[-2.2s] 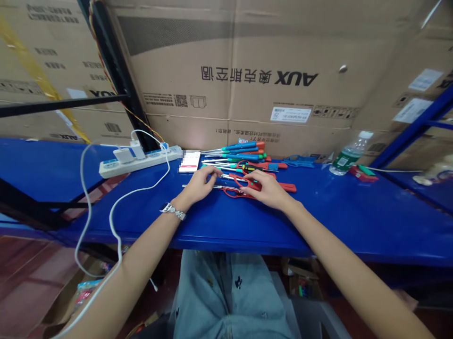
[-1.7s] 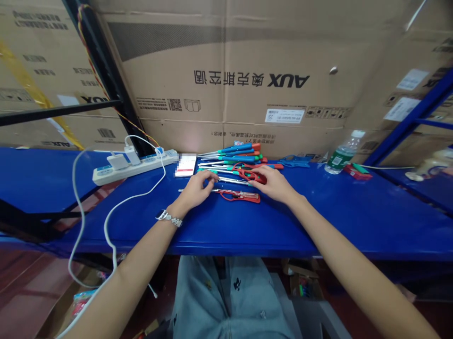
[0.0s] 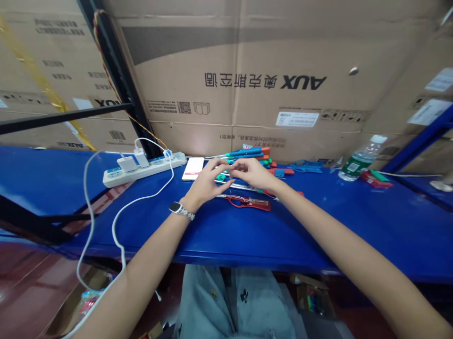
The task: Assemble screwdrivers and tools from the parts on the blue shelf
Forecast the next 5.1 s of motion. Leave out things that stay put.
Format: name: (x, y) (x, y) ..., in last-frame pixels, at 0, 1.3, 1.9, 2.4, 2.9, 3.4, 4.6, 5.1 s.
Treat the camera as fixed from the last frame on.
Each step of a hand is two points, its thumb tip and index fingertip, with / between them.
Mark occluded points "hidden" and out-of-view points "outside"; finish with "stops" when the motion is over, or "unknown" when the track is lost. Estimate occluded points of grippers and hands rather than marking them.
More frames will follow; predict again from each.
green plastic trigger: (222, 177) (237, 180) (241, 184) (237, 194) (239, 200) stops
left hand: (232, 179)/(235, 169) (239, 174)/(234, 176) (240, 183)/(238, 181) (235, 194)/(232, 195) (234, 196)/(235, 198) (235, 199)/(236, 201) stops
right hand: (228, 171)/(228, 174) (236, 187)/(238, 180) (244, 186)/(239, 184) (248, 191)/(239, 185) (247, 199)/(238, 192) stops

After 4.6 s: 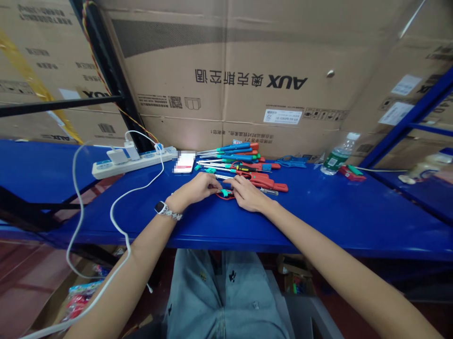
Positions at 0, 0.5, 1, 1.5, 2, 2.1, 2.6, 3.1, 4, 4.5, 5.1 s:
right hand: (234, 190)/(222, 185) (234, 189)/(224, 185) (226, 194)/(226, 194) (229, 194)/(226, 192) (231, 193)/(229, 192) (232, 193)/(230, 193) (232, 194)/(230, 194) (233, 192)/(231, 193) stops

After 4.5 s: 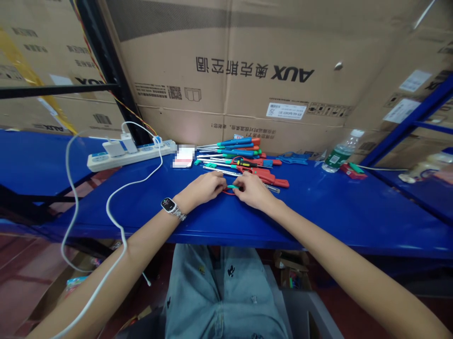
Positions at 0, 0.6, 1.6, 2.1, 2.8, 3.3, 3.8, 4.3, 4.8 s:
red utility lighter body with metal tube: (229, 192) (231, 192) (241, 191) stops
red lighter cover shell: (261, 173) (261, 173) (261, 173) (261, 173) (261, 173) (256, 171) (253, 170) (253, 167) (240, 180)
left hand: (222, 186)/(225, 191) (226, 186)/(228, 189) (223, 198)/(227, 192) (220, 188)/(227, 190) (239, 173)/(246, 173) (228, 167)/(239, 165) (229, 165)/(235, 165) (239, 166)/(243, 164) (226, 180)/(231, 174)
right hand: (234, 189)/(233, 187) (236, 191)/(232, 188) (236, 190)/(235, 188) (233, 191)/(235, 192) (264, 180)/(261, 179) (255, 178)/(252, 171) (255, 176)/(251, 172) (256, 168)/(250, 168) (243, 185)/(238, 175)

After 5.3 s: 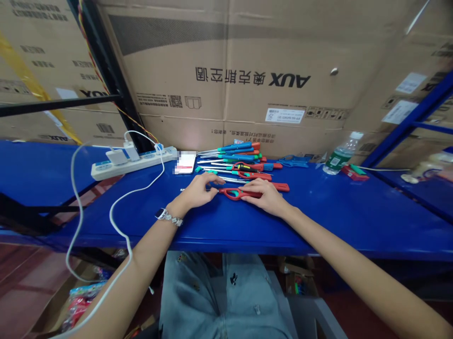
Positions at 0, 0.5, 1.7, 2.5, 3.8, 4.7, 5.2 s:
red utility lighter body with metal tube: (237, 196) (238, 195) (240, 194) (240, 194) (239, 197) (232, 187) (190, 160)
red lighter cover shell: (241, 192) (243, 192) (245, 192) (245, 192) (242, 195) (237, 187) (190, 159)
left hand: (212, 189)/(224, 184) (230, 199)/(230, 190) (237, 199)/(233, 192) (236, 199)/(233, 191) (237, 197)/(237, 196) (228, 166)/(234, 179) (202, 157)/(199, 167)
right hand: (242, 197)/(236, 188) (244, 197)/(236, 189) (244, 196)/(239, 188) (249, 189)/(248, 192) (242, 199)/(248, 200) (234, 190)/(237, 199) (225, 178)/(224, 185)

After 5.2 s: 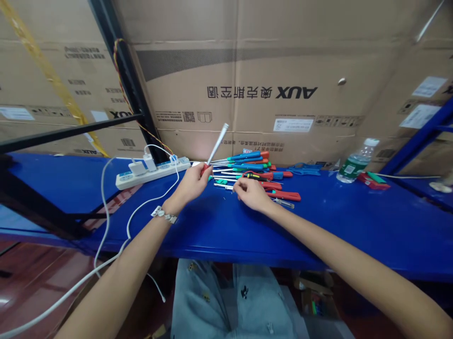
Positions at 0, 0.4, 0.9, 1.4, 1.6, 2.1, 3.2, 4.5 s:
red utility lighter body with metal tube: (203, 170) (205, 185) (211, 190) (214, 191) (214, 191) (211, 193) (231, 191) (244, 199)
red lighter cover shell: (203, 170) (205, 185) (211, 190) (214, 191) (214, 191) (211, 192) (231, 191) (247, 200)
green plastic nozzle collar: hidden hidden (251, 180) (264, 175) (264, 176) (254, 179) (243, 187) (227, 181)
left hand: (214, 168)/(211, 177) (213, 183)/(211, 187) (223, 189)/(221, 190) (225, 192)/(221, 195) (224, 191)/(220, 195) (223, 191)/(219, 195) (237, 192)/(239, 171) (236, 173)/(241, 185)
right hand: (236, 188)/(235, 194) (227, 183)/(224, 182) (244, 183)/(247, 181) (267, 170)/(259, 173) (267, 170)/(259, 173) (256, 175)/(259, 179) (237, 180)/(248, 191) (244, 207)/(240, 195)

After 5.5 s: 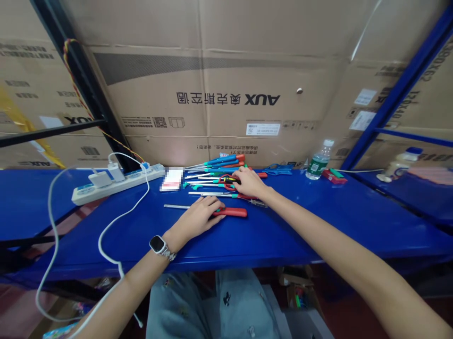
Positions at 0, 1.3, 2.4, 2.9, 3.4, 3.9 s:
red utility lighter body with metal tube: (225, 212) (215, 210) stops
red lighter cover shell: (230, 212) (220, 210) stops
black and yellow screwdriver: (229, 179) (228, 177) (241, 171) (239, 174) (238, 178) (237, 178)
left hand: (224, 214)/(224, 211) (196, 196)/(199, 198) (224, 178)/(230, 178) (209, 180)/(214, 179) (217, 197)/(215, 195) (215, 199)/(217, 192)
right hand: (234, 182)/(232, 179) (220, 180)/(228, 171) (237, 169)/(247, 166) (235, 171)/(244, 167) stops

